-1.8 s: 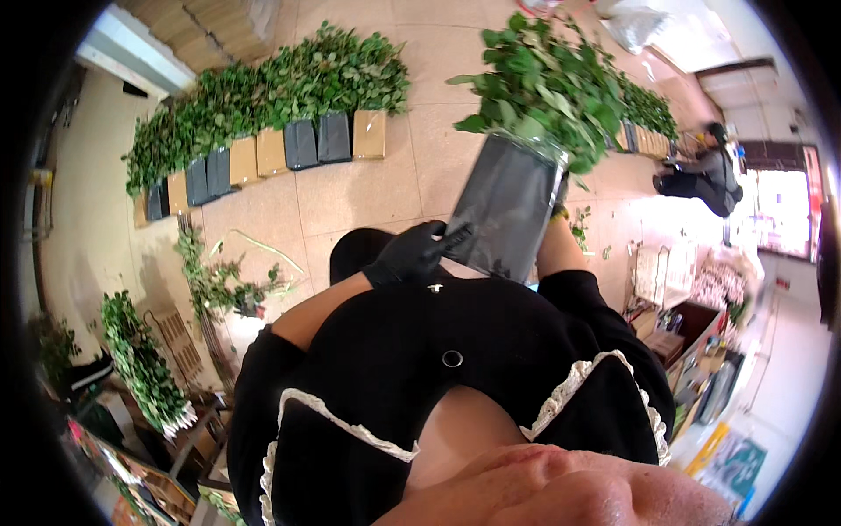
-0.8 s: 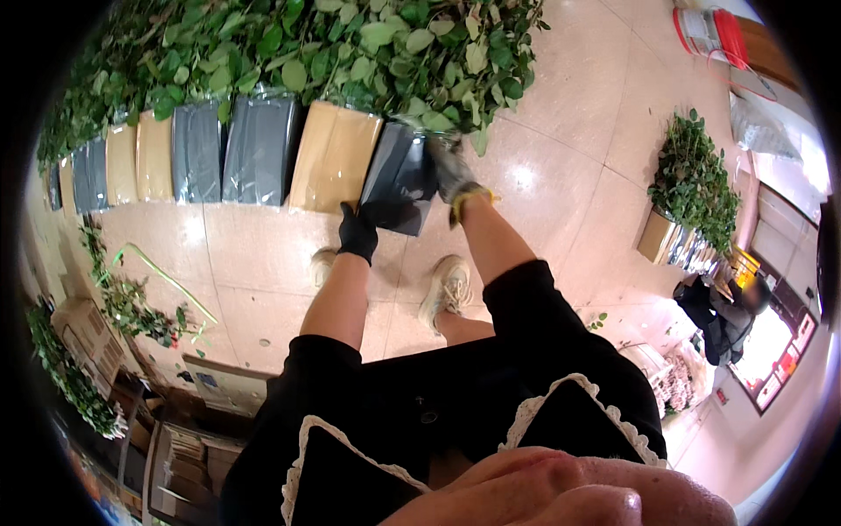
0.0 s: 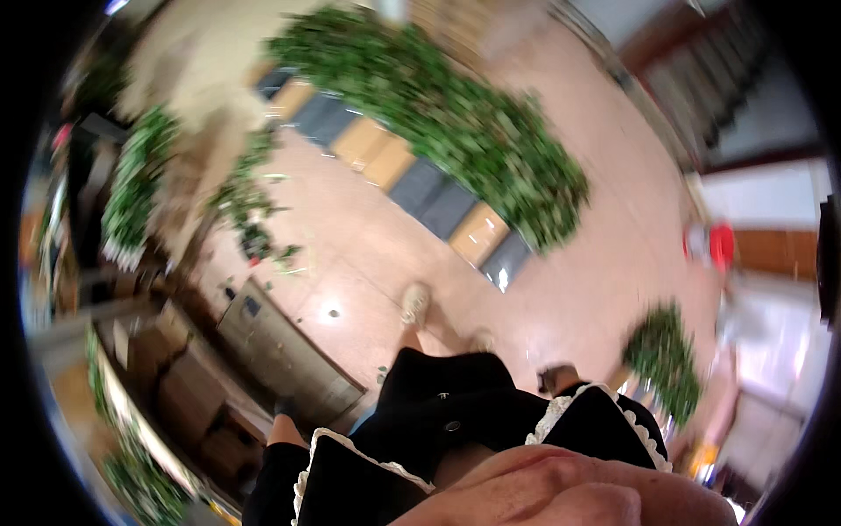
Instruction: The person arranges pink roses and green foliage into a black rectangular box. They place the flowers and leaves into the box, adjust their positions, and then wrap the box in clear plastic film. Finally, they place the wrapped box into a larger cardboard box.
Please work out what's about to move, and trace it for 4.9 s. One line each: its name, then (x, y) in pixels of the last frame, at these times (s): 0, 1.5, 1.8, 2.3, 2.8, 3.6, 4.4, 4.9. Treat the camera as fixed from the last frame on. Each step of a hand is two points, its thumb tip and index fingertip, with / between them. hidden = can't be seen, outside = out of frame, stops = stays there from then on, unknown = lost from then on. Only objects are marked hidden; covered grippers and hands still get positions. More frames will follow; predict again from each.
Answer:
large brown corrugated wrapping sheet: hidden outside outside hidden outside (210, 515) (211, 516) outside
small brown cardboard insert: hidden outside outside outside outside (147, 457) (226, 513) (221, 514)
left hand: (288, 381)/(286, 382) outside outside outside (218, 513)/(219, 505) (236, 508)/(223, 509) (236, 512)/(223, 511) (222, 502)/(210, 504)
right hand: (537, 390)/(538, 376) outside outside unknown

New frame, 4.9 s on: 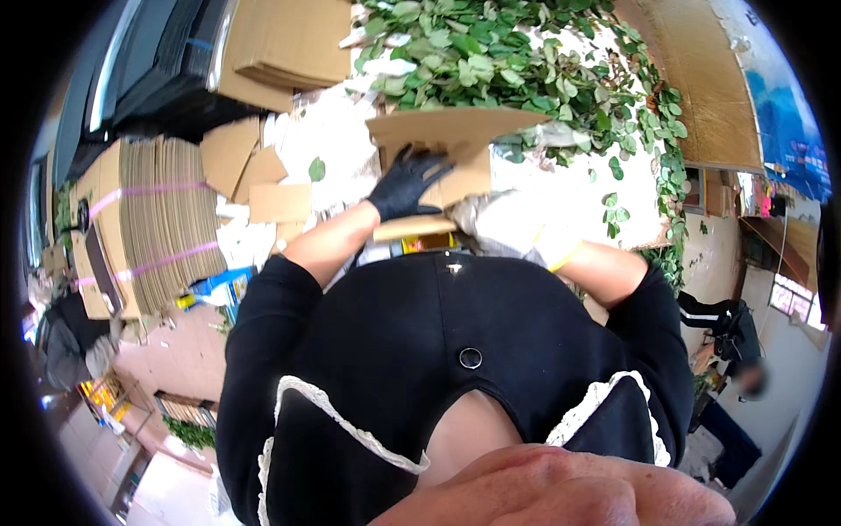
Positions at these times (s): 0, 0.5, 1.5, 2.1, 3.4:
large brown corrugated wrapping sheet: (444, 168) (443, 168) (445, 145) stops
leafy rose stem with sleeved bud: hidden hidden hidden (498, 174) (469, 188)
left hand: (442, 207)/(454, 160) (439, 222)/(445, 176) (378, 212)/(389, 191) (384, 172)/(392, 157) (411, 213)/(419, 185)
right hand: (468, 227)/(463, 216) (504, 87)/(490, 69) (549, 160)/(551, 162) (557, 201)/(559, 184) (532, 193)/(524, 176)

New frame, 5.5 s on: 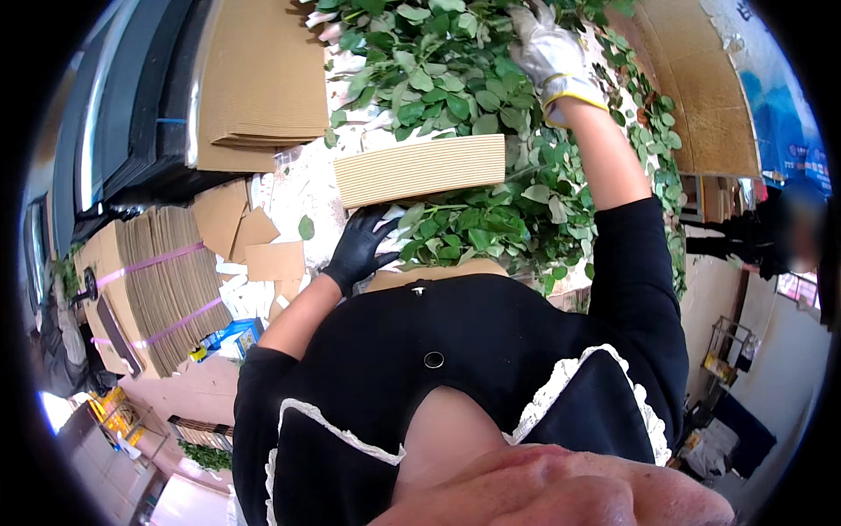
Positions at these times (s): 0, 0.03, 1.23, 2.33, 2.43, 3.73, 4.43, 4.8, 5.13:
leafy rose stem with sleeved bud: hidden hidden (469, 241) (443, 242) (444, 242) (437, 251) hidden hidden hidden
pink rose with leafy stem: hidden hidden hidden hidden hidden hidden (476, 231) (408, 216) (415, 210)
left hand: (399, 255)/(402, 219) (398, 253)/(402, 218) (407, 244)/(411, 213) (381, 216)/(374, 202) (363, 213)/(365, 207) (400, 239)/(403, 215) (403, 237)/(409, 222) (403, 231)/(406, 210) (410, 245)/(411, 218)
right hand: (510, 41)/(509, 16) (491, 37)/(491, 7) (461, 242)/(445, 227) (435, 241)/(424, 219) (437, 243)/(425, 221) (453, 242)/(425, 231) (500, 230)/(492, 216) (432, 216)/(419, 202) (432, 216)/(417, 205)

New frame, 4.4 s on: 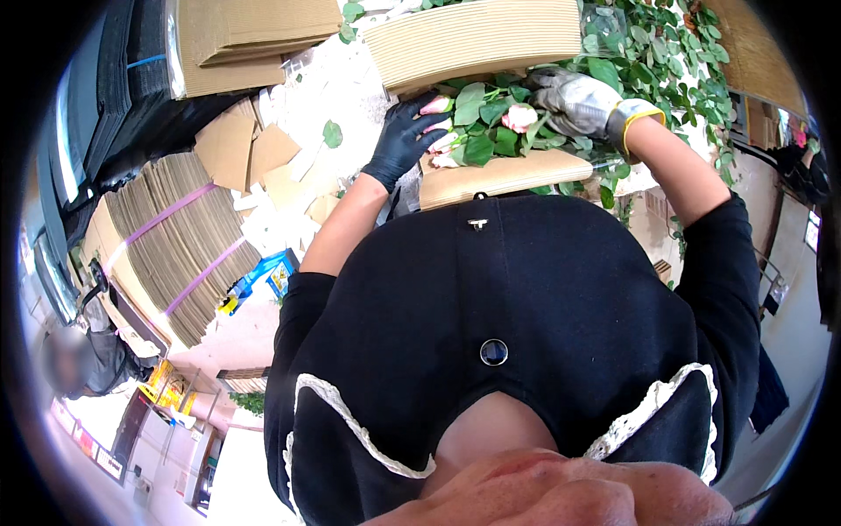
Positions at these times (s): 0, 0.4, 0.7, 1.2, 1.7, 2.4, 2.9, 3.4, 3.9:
pink rose with leafy stem: (528, 116) (453, 98) (455, 96) (447, 100) stops
left hand: (442, 132)/(446, 114) (440, 125)/(440, 102) (452, 140)/(449, 108) (439, 134)/(439, 101) (444, 150)/(444, 116) (446, 150)/(443, 117) (443, 146)/(436, 115) (449, 162)/(453, 119) (440, 158)/(433, 120)
right hand: (554, 114)/(542, 100) (482, 96)/(464, 80) (476, 101)/(457, 91) (475, 100)/(446, 86) (472, 142)/(472, 133) (462, 114)/(458, 98) (454, 112)/(455, 96) (475, 144)/(474, 133) (478, 137)/(467, 119)

